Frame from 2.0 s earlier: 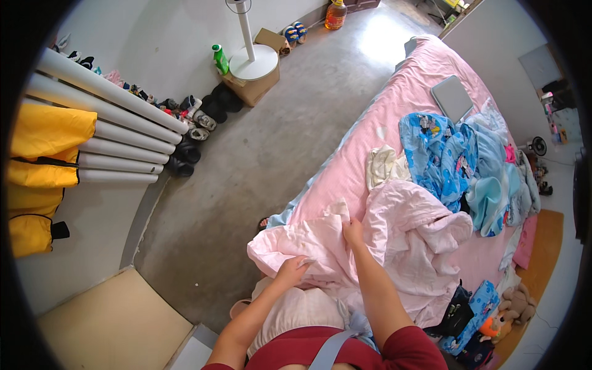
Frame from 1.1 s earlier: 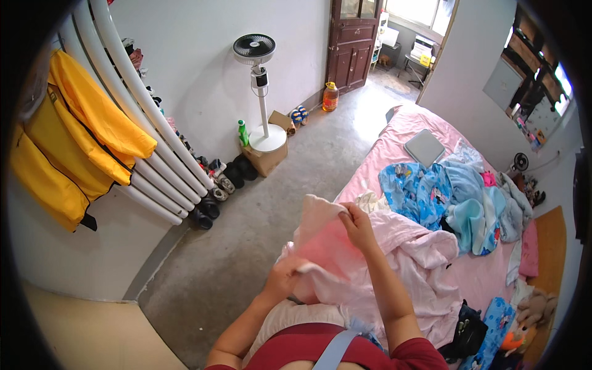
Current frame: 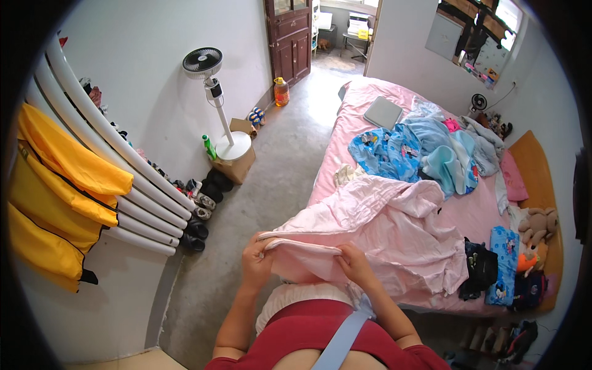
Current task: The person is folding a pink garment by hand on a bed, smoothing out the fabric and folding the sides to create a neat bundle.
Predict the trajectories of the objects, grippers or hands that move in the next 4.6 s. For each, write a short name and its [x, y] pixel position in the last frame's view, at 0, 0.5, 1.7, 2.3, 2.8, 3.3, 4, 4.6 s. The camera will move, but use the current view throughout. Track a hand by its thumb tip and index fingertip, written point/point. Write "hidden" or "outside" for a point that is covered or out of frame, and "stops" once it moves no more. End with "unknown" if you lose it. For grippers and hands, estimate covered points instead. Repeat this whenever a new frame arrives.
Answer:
pale pink fabric garment: [381, 236] [380, 232] [419, 244] [426, 244] [425, 243] [430, 243] [400, 233] [379, 234]
left hand: [275, 250]/[280, 238] [290, 270]/[295, 265] [346, 202]/[350, 200] [363, 247]/[364, 230] [362, 240]/[362, 235] [373, 252]/[377, 232] [355, 254]/[358, 247] [329, 256]/[334, 247]
right hand: [334, 261]/[337, 248] [333, 262]/[331, 230] [406, 270]/[407, 266] [377, 251]/[382, 236] [380, 251]/[382, 247] [385, 251]/[388, 244] [411, 245]/[414, 242] [418, 233]/[421, 231]

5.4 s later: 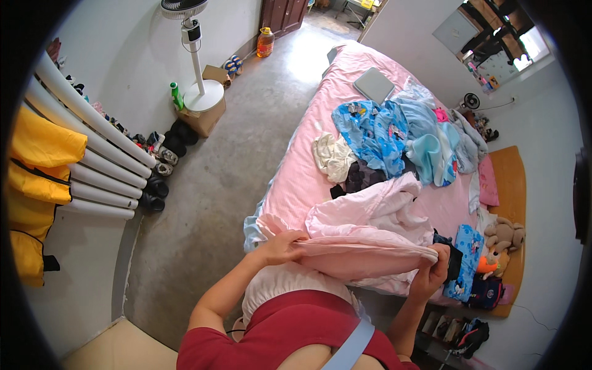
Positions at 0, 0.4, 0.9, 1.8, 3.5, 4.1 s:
pale pink fabric garment: [365, 231] [367, 229] [392, 236] [376, 237] [390, 238] [402, 246]
left hand: [301, 242]/[303, 240] [271, 221]/[270, 213] [308, 231]/[313, 223] [254, 252]/[257, 241] [252, 193]/[255, 180] [308, 229]/[314, 218]
right hand: [426, 254]/[427, 250] [390, 237]/[392, 232] [335, 243]/[347, 230] [309, 226]/[311, 220] [311, 238]/[312, 226] [334, 240]/[347, 223]

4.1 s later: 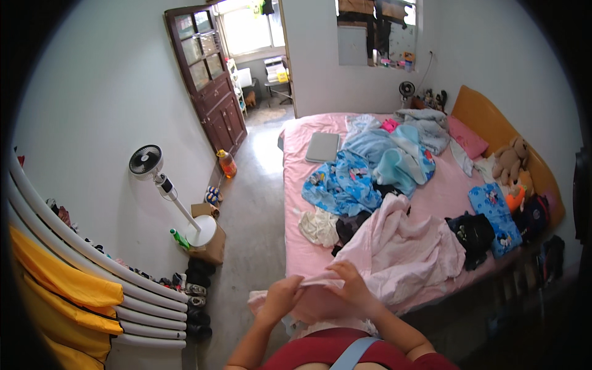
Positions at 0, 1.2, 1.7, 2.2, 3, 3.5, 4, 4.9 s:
pale pink fabric garment: [387, 259] [378, 259] [380, 257] [381, 255] [372, 255] [377, 259] stops
left hand: [303, 289]/[303, 279] [296, 300]/[295, 292] [297, 304]/[295, 296] [298, 302]/[297, 294] [271, 271]/[256, 269] [287, 293]/[279, 293] [309, 296]/[315, 288] [307, 300]/[307, 293]
right hand: [327, 287]/[328, 271] [329, 288]/[328, 285] [330, 292]/[324, 287] [335, 284]/[330, 281] [328, 272]/[326, 263] [319, 301]/[325, 295] [319, 296]/[323, 291] [340, 293]/[341, 277]

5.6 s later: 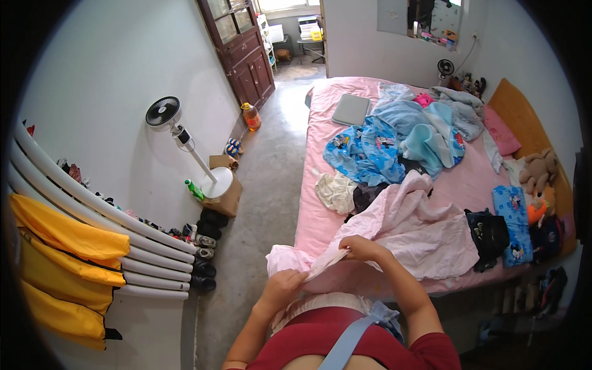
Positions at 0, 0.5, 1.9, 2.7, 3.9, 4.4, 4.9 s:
pale pink fabric garment: [388, 236] [389, 237] [384, 235] [375, 238] [389, 236] [385, 241] [383, 236]
left hand: [304, 283]/[307, 276] [282, 246]/[289, 236] [317, 268]/[317, 260] [311, 275]/[311, 268] [305, 253]/[303, 244] [301, 252]/[307, 244] [341, 270]/[346, 261]
right hand: [343, 260]/[341, 253] [346, 255]/[349, 246] [343, 264]/[344, 248] [350, 258]/[348, 251] [357, 247]/[357, 238] [349, 253]/[348, 248] [346, 267]/[353, 255]

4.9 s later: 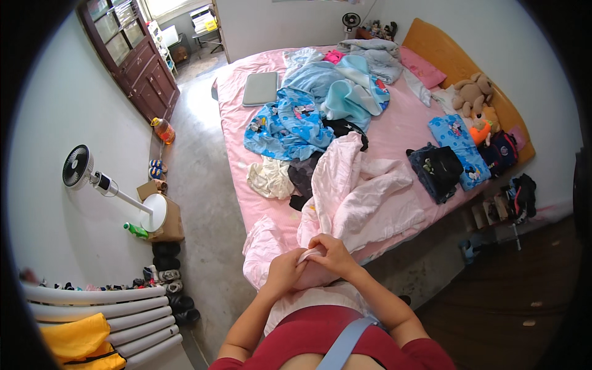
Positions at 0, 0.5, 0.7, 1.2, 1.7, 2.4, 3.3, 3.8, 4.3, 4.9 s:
pale pink fabric garment: [335, 213] [335, 208] [340, 205] [336, 219] [346, 218] [363, 202] [355, 195] [346, 197] [338, 201] [338, 205]
left hand: [306, 262]/[307, 251] [305, 256]/[302, 247] [311, 254]/[305, 246] [334, 267]/[329, 255] [344, 269]/[341, 256] [298, 231]/[290, 225] [335, 220]/[329, 209] [333, 226]/[327, 220] [325, 228]/[321, 222] [339, 234]/[334, 224]
right hand: [309, 259]/[311, 244] [337, 250]/[335, 230] [340, 238]/[333, 226] [330, 217]/[324, 214] [328, 229]/[320, 227] [353, 190]/[353, 187] [347, 219]/[343, 215] [354, 219]/[356, 202] [354, 218]/[350, 214] [347, 196]/[345, 193]

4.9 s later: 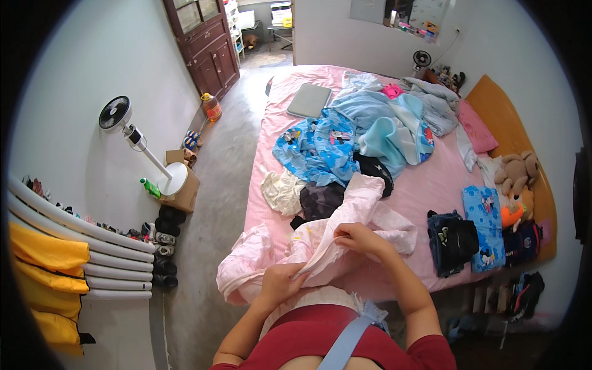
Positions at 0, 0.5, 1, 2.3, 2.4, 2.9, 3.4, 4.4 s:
pale pink fabric garment: [321, 247] [314, 249] [320, 246] [329, 248] [331, 248] [331, 253] [333, 254] [325, 260]
left hand: [307, 275]/[308, 264] [306, 282]/[306, 273] [306, 273]/[305, 263] [322, 270]/[325, 255] [325, 271]/[328, 260] [317, 271]/[317, 264] [320, 278]/[320, 267] [325, 291]/[329, 279]
right hand: [336, 241]/[336, 237] [321, 249]/[311, 246] [330, 242]/[326, 236] [323, 263]/[327, 257] [326, 266]/[331, 259] [338, 279]/[347, 259] [348, 270]/[341, 264] [339, 259]/[326, 250]

